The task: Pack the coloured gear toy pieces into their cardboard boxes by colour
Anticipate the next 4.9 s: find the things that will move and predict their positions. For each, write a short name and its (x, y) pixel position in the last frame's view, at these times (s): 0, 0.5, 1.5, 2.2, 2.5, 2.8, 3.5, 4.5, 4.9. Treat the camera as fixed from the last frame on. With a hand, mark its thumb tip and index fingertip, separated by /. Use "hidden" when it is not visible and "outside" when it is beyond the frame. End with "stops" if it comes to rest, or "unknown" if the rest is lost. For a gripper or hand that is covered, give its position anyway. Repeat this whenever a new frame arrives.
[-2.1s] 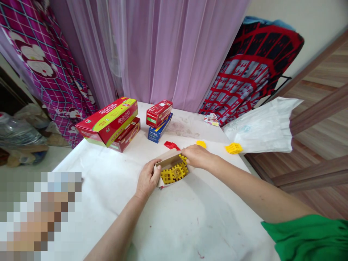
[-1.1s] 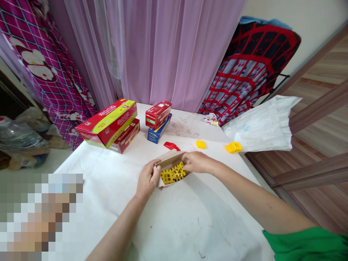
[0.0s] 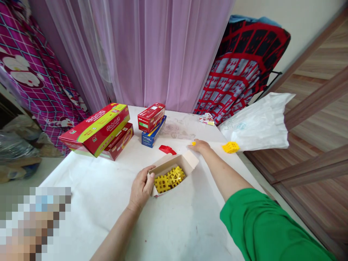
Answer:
small stack of solid yellow gear tiles: (197, 148) (199, 148) (165, 179) (168, 180) (168, 180) (168, 180) (177, 177) (167, 183) (167, 183)
left hand: (152, 173)/(154, 168) (152, 173)/(155, 168) (151, 172)/(156, 169) (151, 172)/(155, 168) (151, 172)/(155, 168) (150, 172)/(151, 166) (179, 176)/(182, 179) (165, 167)/(175, 166) (133, 162)/(131, 158)

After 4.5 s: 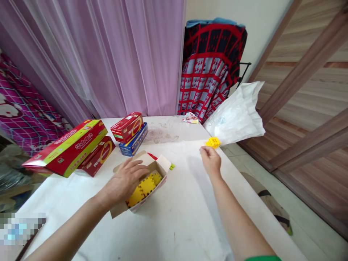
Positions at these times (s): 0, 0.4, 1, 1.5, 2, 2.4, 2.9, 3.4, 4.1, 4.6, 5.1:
open cardboard box: (144, 185) (142, 186) (142, 186) (141, 186) (137, 191) stops
thick stack of yellow gear tiles: (213, 142) (213, 141) (214, 138) (161, 170) (166, 165) (167, 165) (164, 167) (165, 167) (156, 169) (153, 173) (150, 175)
yellow triangular gear piece: hidden hidden hidden hidden hidden hidden hidden (147, 164) (101, 199) stops
left hand: (137, 177)/(148, 174) (104, 178)/(106, 173) (112, 180)/(115, 176) (113, 181)/(116, 175) (124, 176)/(129, 172) (149, 175)/(153, 174) (150, 173)/(152, 173) (138, 161)/(139, 162) (94, 193)/(93, 193) (147, 171)/(145, 170) (148, 172)/(148, 176)
right hand: (200, 149)/(199, 149) (208, 141)/(217, 135) (209, 141)/(215, 135) (158, 178)/(156, 162) (159, 172)/(161, 157) (160, 172)/(162, 157) (160, 174)/(160, 159) (160, 174)/(160, 160) (154, 176)/(152, 161) (150, 181)/(148, 161) (144, 184)/(149, 167)

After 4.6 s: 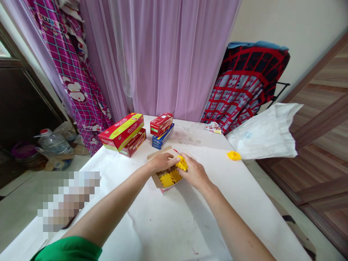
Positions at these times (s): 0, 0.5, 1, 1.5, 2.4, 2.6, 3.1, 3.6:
thick stack of yellow gear tiles: (182, 164) (179, 165) (181, 164) (191, 157) (182, 164) (181, 165) (179, 171) (178, 174)
left hand: (181, 160)/(175, 160) (180, 161)/(177, 165) (165, 176)/(169, 164) (177, 174)/(182, 174) (164, 174)/(169, 172) (163, 178)/(168, 174) (164, 177)/(166, 175) (154, 174)/(158, 170)
right hand: (180, 168)/(179, 153) (176, 169)/(179, 158) (180, 169)/(182, 158) (187, 160)/(191, 150) (181, 169)/(183, 160) (181, 170)/(183, 161) (181, 161)/(182, 162) (177, 162)/(177, 164)

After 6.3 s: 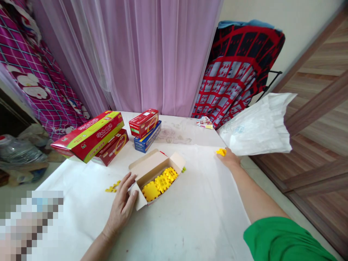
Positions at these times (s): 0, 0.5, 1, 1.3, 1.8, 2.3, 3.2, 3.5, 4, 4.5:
bunch of yellow lattice gear tiles: (221, 152) (169, 169) (163, 173) (165, 175) (155, 182) (151, 186) (149, 191) (151, 189) (156, 185) (156, 186)
right hand: (217, 153)/(223, 149) (171, 173)/(173, 156) (169, 176)/(171, 163) (170, 176)/(171, 163) (157, 184)/(161, 171) (157, 181)/(157, 178) (153, 196)/(147, 184) (161, 178)/(154, 175) (166, 176)/(168, 172) (169, 181)/(163, 177)

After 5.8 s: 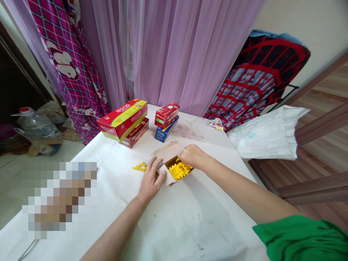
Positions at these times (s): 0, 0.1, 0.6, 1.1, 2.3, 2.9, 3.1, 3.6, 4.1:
right hand: (183, 158)/(183, 160) (186, 157)/(186, 159) (187, 170)/(190, 172) (188, 156)/(188, 159) (181, 158)/(182, 157) (194, 155)/(194, 157) (195, 161)/(197, 163) (190, 163)/(192, 158) (187, 169)/(183, 164)

